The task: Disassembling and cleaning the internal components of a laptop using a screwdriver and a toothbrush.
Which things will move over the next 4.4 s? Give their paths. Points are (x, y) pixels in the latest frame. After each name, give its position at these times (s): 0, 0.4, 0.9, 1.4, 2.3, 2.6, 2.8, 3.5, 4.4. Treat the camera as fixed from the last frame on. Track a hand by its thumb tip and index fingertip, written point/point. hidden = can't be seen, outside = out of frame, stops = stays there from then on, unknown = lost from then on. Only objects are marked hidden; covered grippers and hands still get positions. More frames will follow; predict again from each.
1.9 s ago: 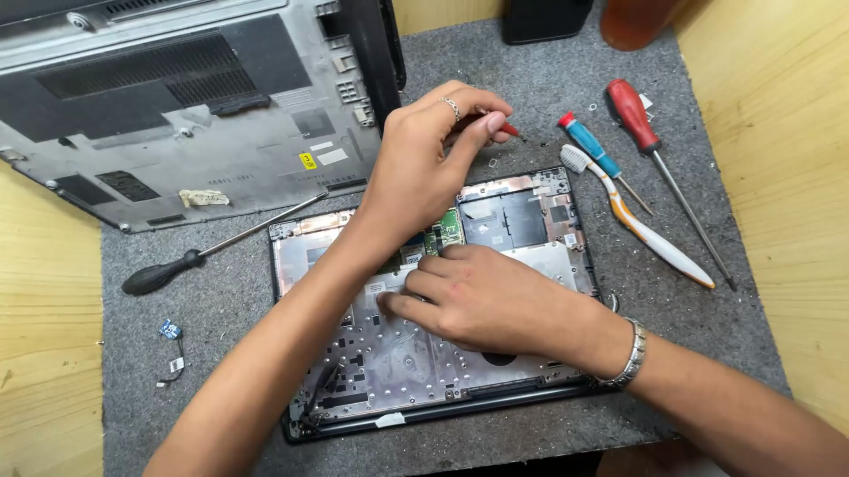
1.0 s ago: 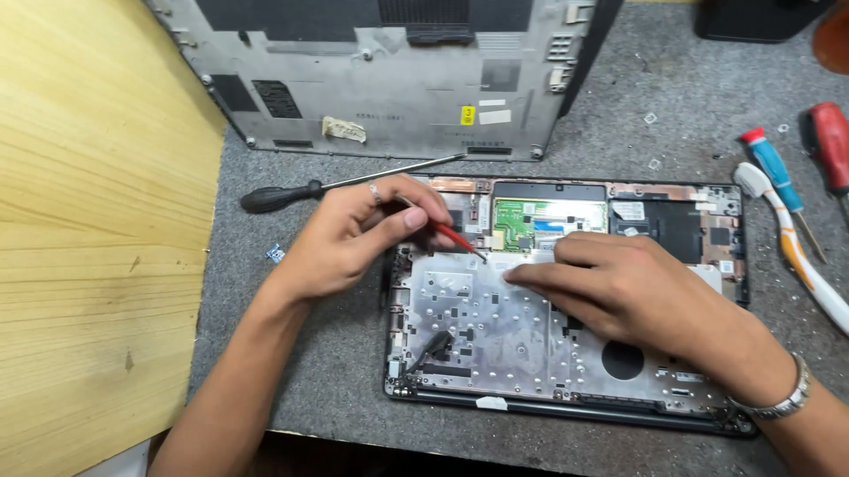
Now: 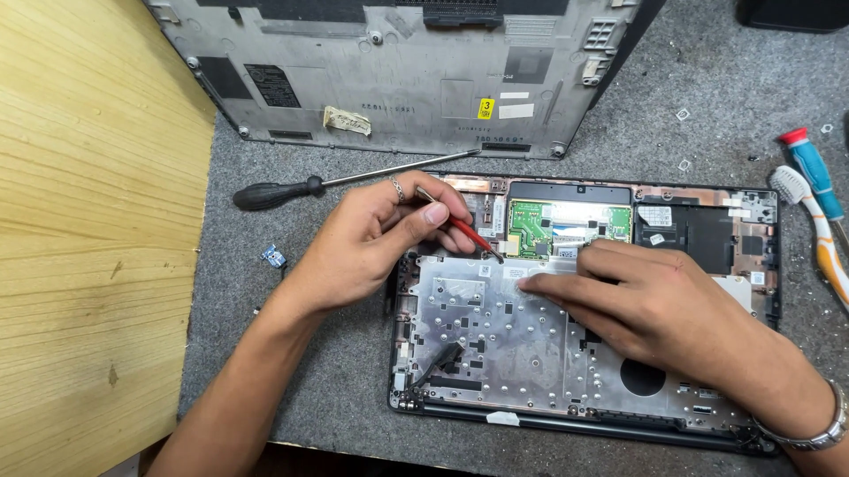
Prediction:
small red precision screwdriver: (459, 224) (460, 223) (457, 223) (458, 230) (464, 252) (462, 247) (463, 246) (465, 241) (526, 242)
left hand: (445, 212)/(465, 215) (446, 211)/(466, 214) (445, 211)/(465, 214) (447, 220)/(466, 224) (458, 244)/(474, 251) (454, 236)/(468, 250) (455, 235)/(469, 249) (452, 234)/(469, 242) (501, 250)/(558, 215)
right hand: (561, 305)/(525, 281) (559, 303)/(528, 280) (554, 300)/(509, 263) (557, 299)/(525, 265) (522, 283)/(496, 261) (517, 269)/(498, 247) (527, 277)/(504, 264) (528, 273)/(510, 255) (518, 257)/(523, 248)

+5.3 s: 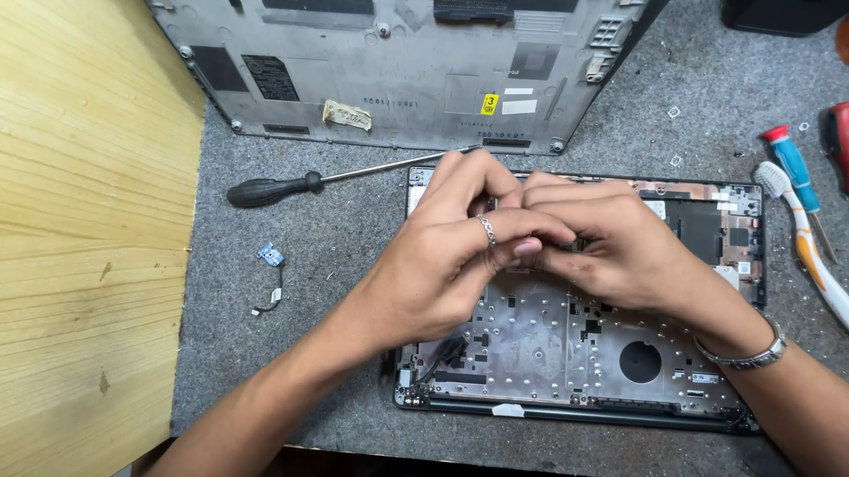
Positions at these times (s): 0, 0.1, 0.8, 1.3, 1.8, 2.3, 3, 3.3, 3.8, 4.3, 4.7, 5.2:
small red precision screwdriver: hidden hidden hidden (540, 261) (529, 250) (659, 197) outside outside (838, 128) (838, 125) (842, 122) (841, 130)
left hand: (536, 240)/(568, 229) (542, 249)/(571, 218) (539, 234)/(515, 239) (531, 256)/(546, 257) (524, 243)/(521, 257) (516, 240)/(537, 248) (448, 242)/(446, 269) (445, 235)/(487, 252) stops
right hand: (511, 248)/(531, 253) (518, 243)/(569, 246) (517, 254)/(510, 255) (531, 245)/(534, 273) (520, 247)/(526, 261) (535, 243)/(536, 270) (836, 103)/(802, 114) (805, 120)/(833, 125) (787, 128)/(808, 134) (793, 123)/(822, 122) (804, 114)/(826, 117) (798, 123)/(814, 132)

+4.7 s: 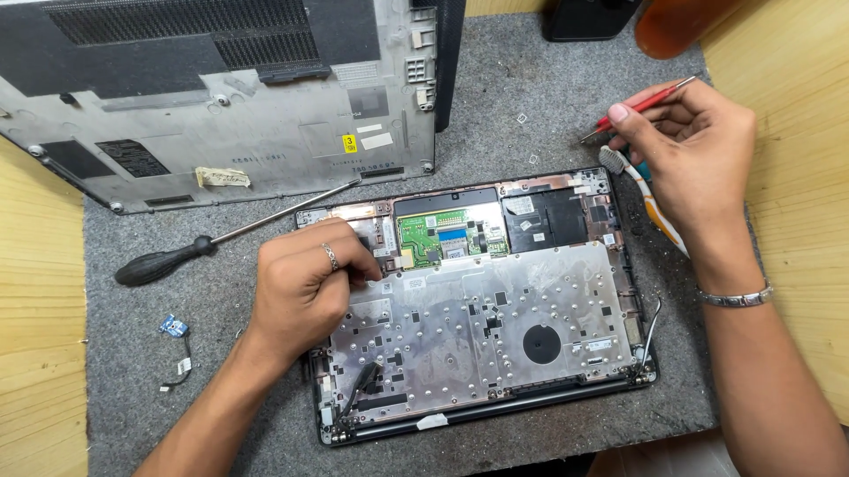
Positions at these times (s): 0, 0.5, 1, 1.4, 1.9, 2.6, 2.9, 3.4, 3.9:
small red precision screwdriver: (638, 110) (632, 117) (541, 199) (390, 244) (361, 234) (332, 226) (330, 226) (324, 231) (329, 237)
left hand: (330, 273)/(371, 280) (331, 274)/(371, 282) (371, 259)/(387, 249) (388, 305)/(358, 282) (371, 272)/(366, 230) (357, 249)/(349, 231) (356, 248)/(350, 232) (346, 252)/(342, 232) (352, 255)/(349, 240)
right hand: (611, 108)/(627, 108) (602, 118)/(616, 122) (520, 207)/(530, 203) (371, 276)/(391, 267) (386, 254)/(384, 255) (382, 288)/(375, 290) (379, 293)/(385, 292) stops

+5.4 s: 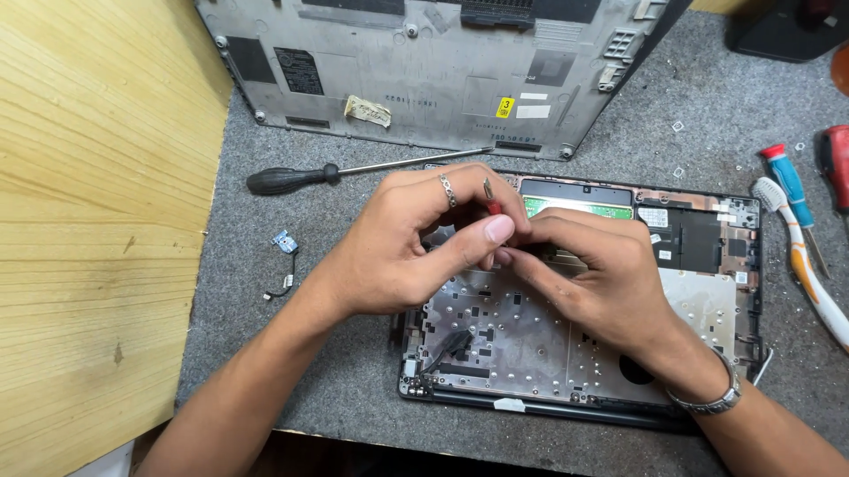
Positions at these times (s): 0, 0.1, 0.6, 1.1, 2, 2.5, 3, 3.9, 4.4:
small red precision screwdriver: (495, 209) (487, 213) (419, 220) (420, 222) (425, 237) (436, 234) (458, 239) (443, 171) (438, 197)
left hand: (507, 222)/(517, 229) (499, 224)/(502, 239) (429, 231)/(433, 205) (430, 232)/(428, 217) (429, 241)/(448, 247) (422, 232)/(461, 221) (449, 241)/(484, 223) (454, 187)/(428, 192) (449, 209)/(448, 193)
right hand: (501, 258)/(506, 241) (498, 259)/(503, 242) (472, 289)/(456, 260) (464, 293)/(445, 250) (468, 288)/(449, 256) (432, 256)/(441, 243) (441, 250)/(460, 246) (464, 217)/(468, 206) (465, 235)/(453, 210)

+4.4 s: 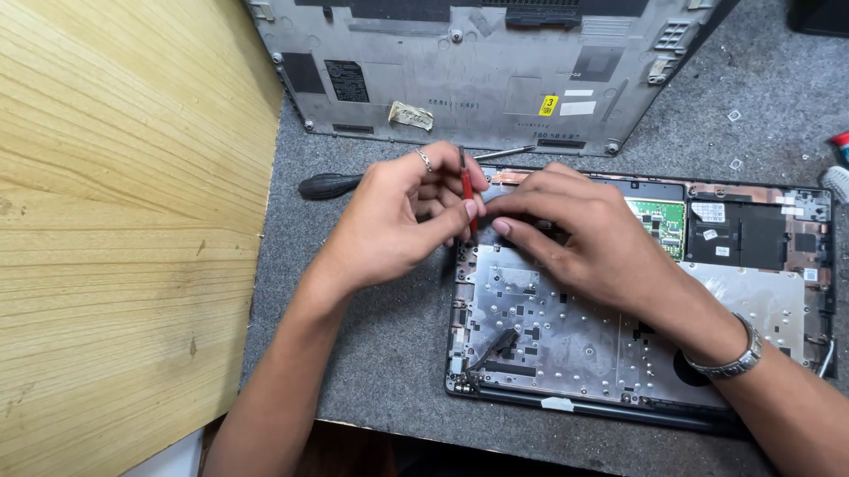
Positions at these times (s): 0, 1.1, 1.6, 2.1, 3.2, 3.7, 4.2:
small red precision screwdriver: (468, 196) (482, 222) (489, 234) (472, 240) (481, 242) (468, 208) (472, 205)
left hand: (479, 208)/(477, 192) (482, 231)/(499, 223) (492, 235)/(494, 232) (495, 246)/(479, 243) (483, 233)/(472, 241) (472, 192)/(469, 196) (467, 188)/(467, 191)
right hand: (495, 233)/(483, 208) (484, 255)/(481, 239) (472, 247)/(485, 238) (467, 244)/(493, 247) (482, 239)/(497, 254) (519, 245)/(496, 209) (509, 327)/(497, 251)

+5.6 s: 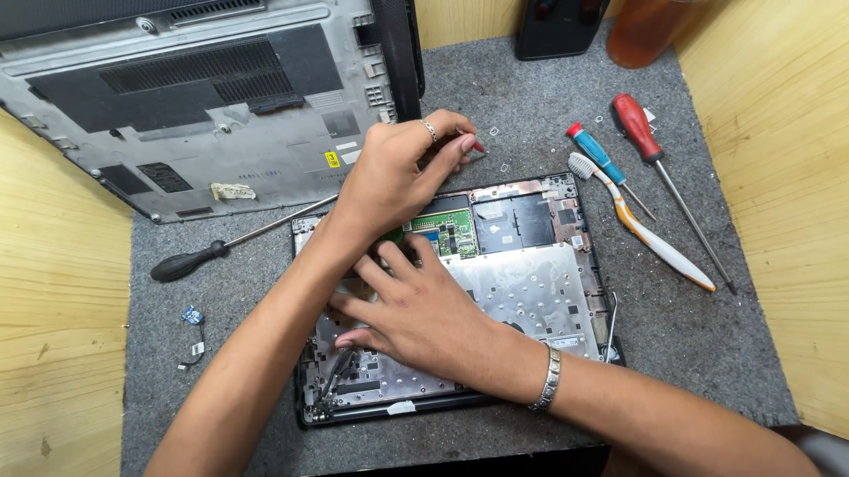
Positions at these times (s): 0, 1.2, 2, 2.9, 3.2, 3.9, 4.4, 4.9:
small red precision screwdriver: (470, 142) (257, 302) (252, 296) (251, 293) (218, 292) (242, 306) (234, 319) (255, 325)
left hand: (469, 143)/(472, 141) (252, 284)/(258, 289) (246, 277)/(252, 282) (246, 276)/(251, 284) (208, 275)/(220, 282) (237, 291)/(246, 292) (228, 313)/(249, 303) (243, 328)/(253, 309)
right hand: (332, 343)/(331, 293) (344, 336)/(309, 297) (346, 337)/(309, 297) (330, 357)/(290, 327) (331, 358)/(290, 328) (338, 347)/(300, 316) (336, 340)/(302, 308) (263, 330)/(285, 320)

